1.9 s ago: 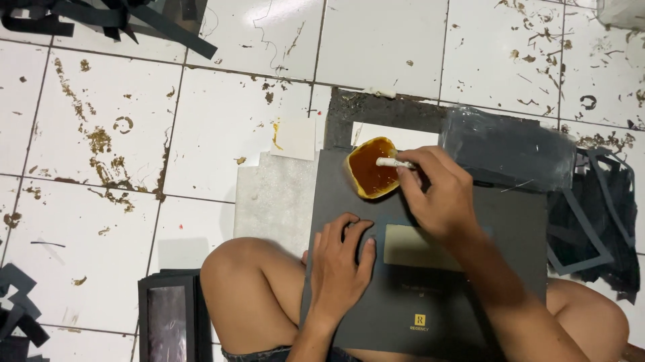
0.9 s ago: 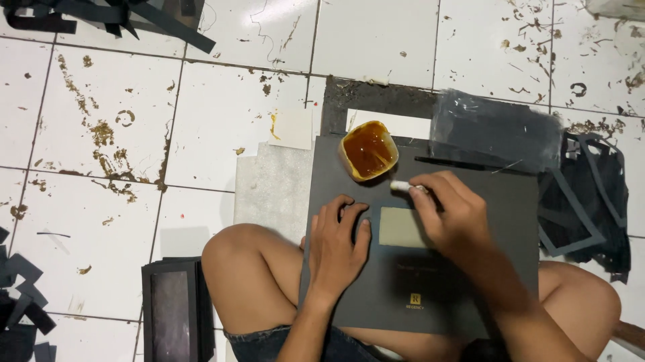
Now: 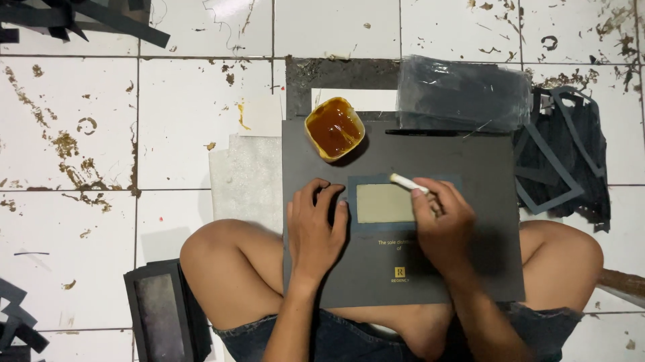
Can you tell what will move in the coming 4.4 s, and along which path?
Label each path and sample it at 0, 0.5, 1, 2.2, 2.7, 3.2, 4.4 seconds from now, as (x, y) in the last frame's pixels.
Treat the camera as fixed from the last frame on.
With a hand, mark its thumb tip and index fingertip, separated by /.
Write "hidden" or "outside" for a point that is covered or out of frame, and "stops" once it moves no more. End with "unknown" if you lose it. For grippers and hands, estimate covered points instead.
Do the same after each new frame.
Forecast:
white glue applicator stick: (409, 184) (390, 185) (447, 187) (460, 188) (366, 189) (475, 188) (451, 186)
left hand: (343, 200)/(343, 187) (343, 199)/(349, 189) (346, 201)/(355, 192) (349, 200)/(357, 192) (342, 201)/(352, 190) (348, 202)/(352, 188) (348, 205)/(347, 186)
right hand: (416, 192)/(416, 183) (394, 191)/(391, 180) (449, 194)/(449, 187) (460, 195)/(460, 190) (367, 197)/(367, 188) (479, 194)/(480, 189) (459, 186)/(457, 184)

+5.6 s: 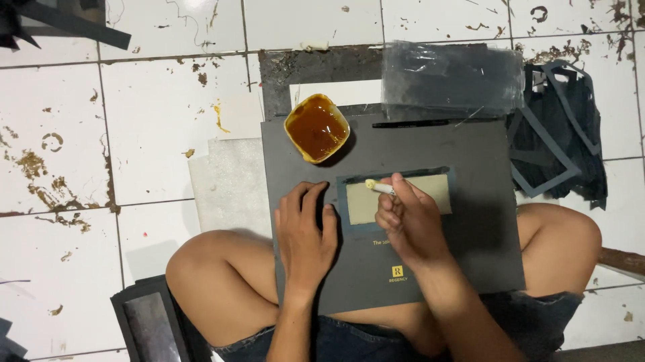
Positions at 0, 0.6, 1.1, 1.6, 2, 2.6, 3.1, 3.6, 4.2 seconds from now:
white glue applicator stick: (384, 188) (366, 148) (330, 126) (340, 128) (375, 162) (472, 176) (467, 184) (460, 192) (460, 204)
right hand: (399, 176)/(384, 181) (370, 155)/(367, 139) (334, 130)/(322, 119) (343, 129)/(336, 124) (384, 163)/(379, 150) (473, 180)/(473, 172) (465, 186)/(463, 181) (461, 193)/(458, 190) (462, 202)/(460, 199)

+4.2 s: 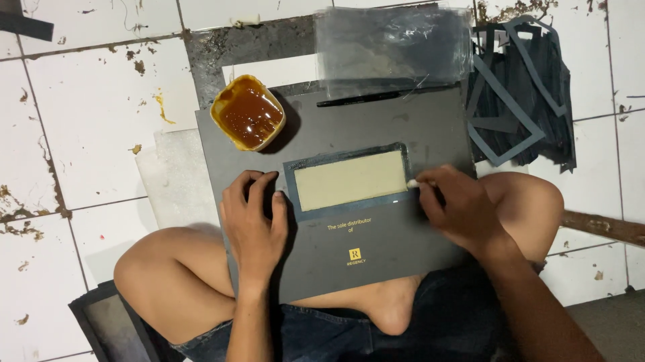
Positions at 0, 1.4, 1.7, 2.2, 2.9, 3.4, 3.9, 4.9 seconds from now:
white glue applicator stick: (419, 184) (420, 198) (417, 192) (442, 197) (264, 116) (240, 112) (337, 179) (397, 202)
left hand: (279, 189)/(277, 173) (279, 191)/(277, 173) (278, 191)/(276, 174) (278, 190)/(276, 174) (271, 193)/(264, 169) (267, 194)/(260, 171) (269, 189)/(268, 172) (277, 188)/(275, 172)
right hand: (421, 182)/(420, 178) (424, 197)/(423, 195) (414, 192)/(417, 189) (456, 197)/(453, 188) (278, 120)/(267, 107) (246, 109)/(242, 102) (351, 162)/(340, 173) (398, 203)/(400, 202)

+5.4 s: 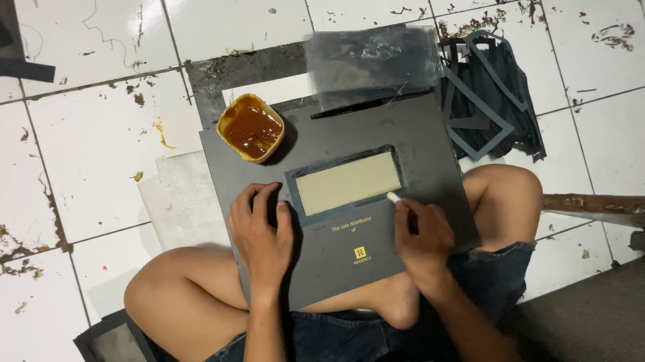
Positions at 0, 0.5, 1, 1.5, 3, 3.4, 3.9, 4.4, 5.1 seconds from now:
white glue applicator stick: (396, 200) (371, 210) (359, 213) (387, 204) (247, 127) (255, 131) (293, 168) (300, 123) (302, 177)
left hand: (283, 199)/(280, 185) (285, 200)/(280, 184) (282, 200)/(279, 183) (281, 199)/(278, 184) (269, 202)/(270, 185) (268, 201)/(269, 186) (267, 200)/(267, 185) (266, 205)/(260, 185) (258, 198)/(254, 178)
right hand: (400, 202)/(403, 201) (371, 214)/(371, 209) (361, 216)/(360, 214) (388, 204)/(392, 206) (246, 124)/(242, 119) (257, 119)/(254, 115) (301, 161)/(298, 157) (314, 127)/(313, 105) (305, 172)/(302, 171)

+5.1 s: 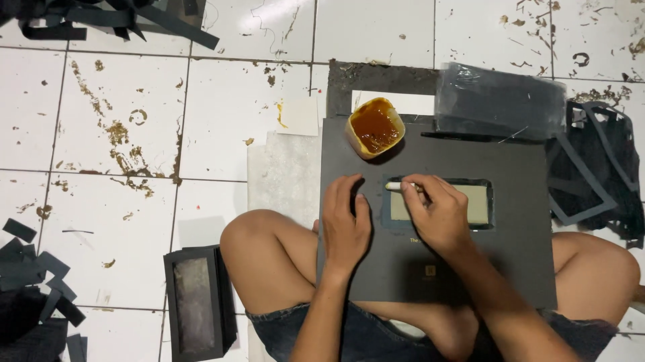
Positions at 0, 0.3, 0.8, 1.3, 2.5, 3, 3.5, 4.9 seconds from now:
white glue applicator stick: (401, 187) (396, 181) (395, 224) (395, 184) (409, 231) (406, 226) (399, 194) (403, 233)
right hand: (406, 183)/(403, 182) (396, 180)/(396, 179) (396, 225)/(398, 223) (398, 182)/(399, 181) (405, 242)/(407, 235) (410, 232)/(409, 227) (400, 191)/(397, 190) (406, 238)/(405, 233)

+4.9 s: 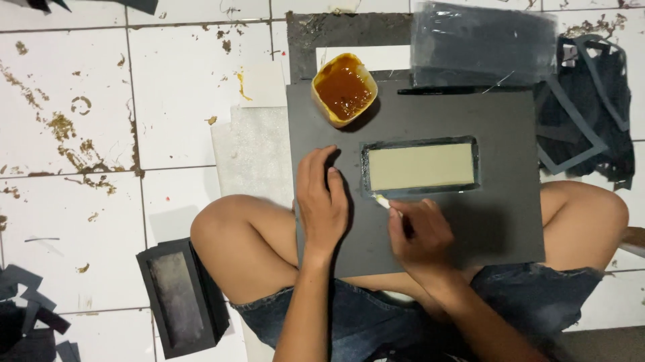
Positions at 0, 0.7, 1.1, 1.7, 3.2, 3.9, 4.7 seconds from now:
white glue applicator stick: (386, 204) (355, 84) (367, 93) (425, 202) (414, 202) (412, 213) (391, 83)
left hand: (330, 168)/(336, 147) (339, 171)/(340, 147) (338, 171)/(338, 146) (343, 176)/(346, 152) stops
right hand: (390, 208)/(389, 204) (360, 91)/(357, 78) (377, 95)/(373, 88) (442, 206)/(432, 201) (417, 212)/(416, 205) (414, 227)/(418, 217) (392, 107)/(396, 96)

